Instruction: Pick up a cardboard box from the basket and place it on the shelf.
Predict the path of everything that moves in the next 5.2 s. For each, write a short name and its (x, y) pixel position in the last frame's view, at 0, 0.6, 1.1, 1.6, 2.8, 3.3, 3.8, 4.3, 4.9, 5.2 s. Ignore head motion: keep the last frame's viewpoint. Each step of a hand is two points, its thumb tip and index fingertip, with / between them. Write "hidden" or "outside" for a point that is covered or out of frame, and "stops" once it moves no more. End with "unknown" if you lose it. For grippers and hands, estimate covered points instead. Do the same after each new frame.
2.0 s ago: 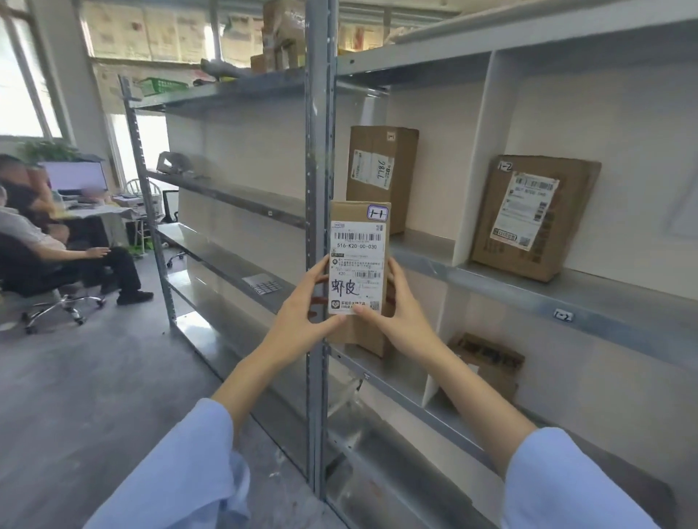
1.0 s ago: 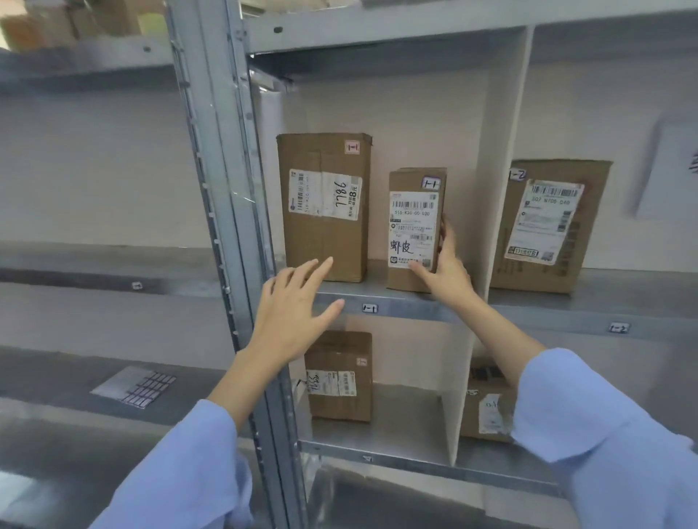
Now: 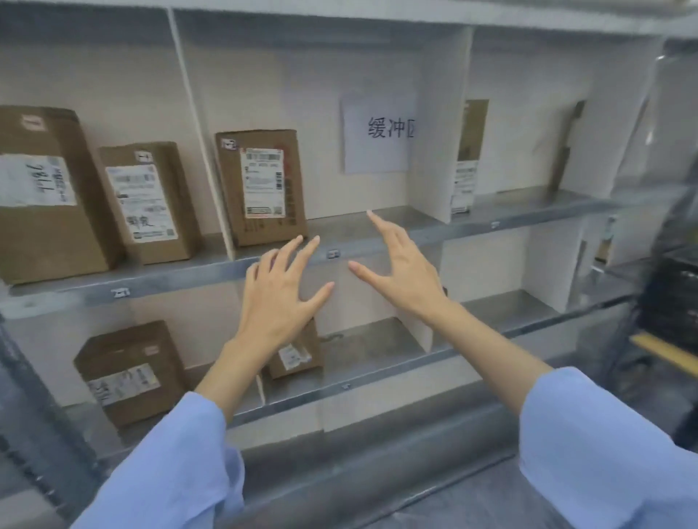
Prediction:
left hand: (330, 282)/(315, 239) outside outside outside outside outside outside outside outside outside
right hand: (351, 259)/(372, 206) outside outside outside outside outside outside outside outside outside

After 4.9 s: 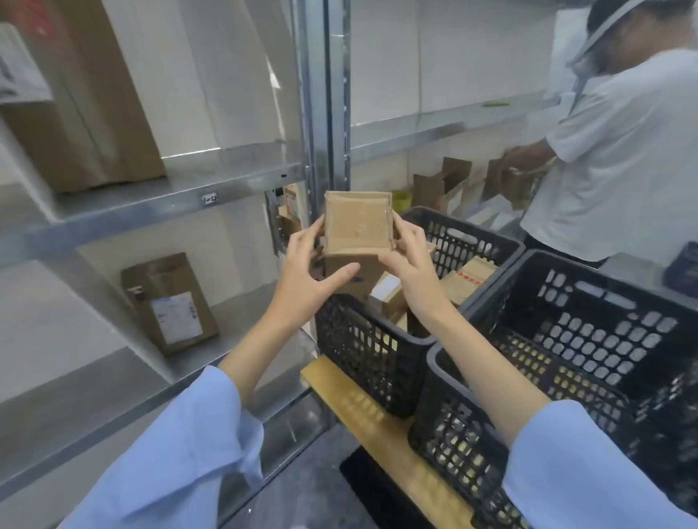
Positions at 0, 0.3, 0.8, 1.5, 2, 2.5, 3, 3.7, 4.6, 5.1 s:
tall cardboard box with 2-1 sticker: (358, 240) (284, 267) outside hidden hidden hidden hidden hidden hidden hidden
left hand: (358, 261)/(326, 214) (280, 294)/(250, 253) (26, 458)/outside unknown
right hand: (377, 247)/(388, 209) (296, 294)/(318, 244) (93, 428)/(67, 326) unknown

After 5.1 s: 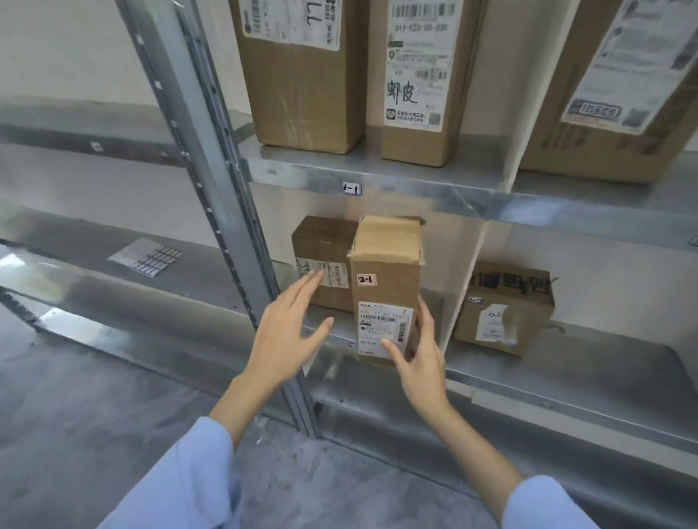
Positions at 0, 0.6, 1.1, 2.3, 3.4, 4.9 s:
tall cardboard box with 2-1 sticker: (386, 289) (403, 268) (405, 262) (528, 388) hidden hidden
left hand: (331, 316)/(321, 269) (328, 313)/(317, 278) (335, 319)/(324, 283) outside unknown
right hand: (383, 337)/(420, 292) (398, 309)/(429, 292) (402, 311)/(431, 289) outside unknown

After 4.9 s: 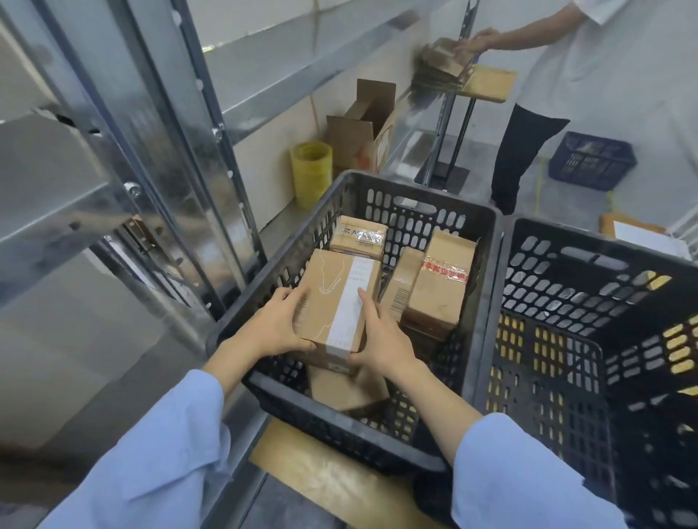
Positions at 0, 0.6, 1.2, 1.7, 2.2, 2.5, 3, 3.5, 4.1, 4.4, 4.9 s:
wide cardboard box with white tape, marked 5082: (336, 305) (341, 302) (360, 286) (305, 356) (195, 391) (159, 434) outside outside hidden hidden hidden
left hand: (317, 348)/(305, 284) (321, 335)/(309, 274) (331, 346)/(299, 265) (258, 458)/(204, 350) outside/(35, 463) outside outside unknown
right hand: (339, 356)/(363, 286) (334, 346)/(371, 273) (364, 364)/(418, 277) (340, 432)/(398, 344) (227, 487)/(278, 361) outside/(240, 382) outside unknown

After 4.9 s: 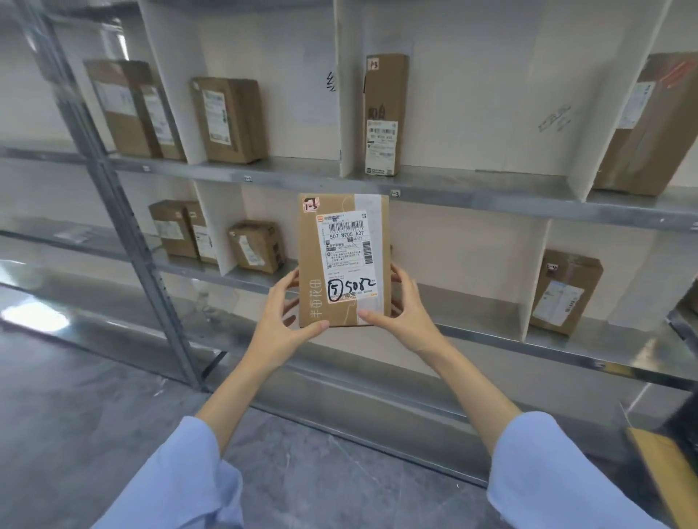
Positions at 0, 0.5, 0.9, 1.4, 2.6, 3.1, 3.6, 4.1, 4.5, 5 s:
wide cardboard box with white tape, marked 5082: (344, 260) (330, 245) (381, 206) (456, 133) (472, 138) stops
left hand: (331, 324)/(301, 269) (303, 303)/(277, 248) (355, 258)/(333, 204) (408, 166)/(399, 135) (423, 182)/(418, 154) (491, 249)/(492, 214) outside outside outside outside
right hand: (353, 312)/(387, 262) (323, 291)/(371, 243) (381, 249)/(420, 205) (454, 170)/(497, 129) (481, 176)/(507, 158) (550, 255)/(590, 230) outside outside outside outside

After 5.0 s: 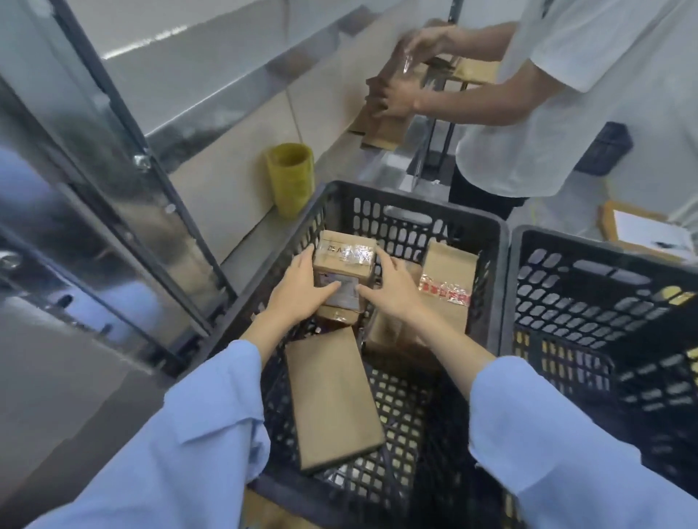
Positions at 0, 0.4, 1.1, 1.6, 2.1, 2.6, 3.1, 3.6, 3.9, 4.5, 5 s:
small cardboard box with red 1-2 sticker: (344, 270) (342, 269) (364, 269) (378, 393) hidden hidden hidden hidden hidden hidden hidden
left hand: (340, 281)/(313, 243) (342, 287)/(316, 245) (361, 296)/(317, 236) (359, 422)/(284, 354) unknown
right hand: (352, 286)/(376, 244) (350, 290)/(368, 244) (375, 265)/(411, 219) (404, 350)/(422, 297) unknown

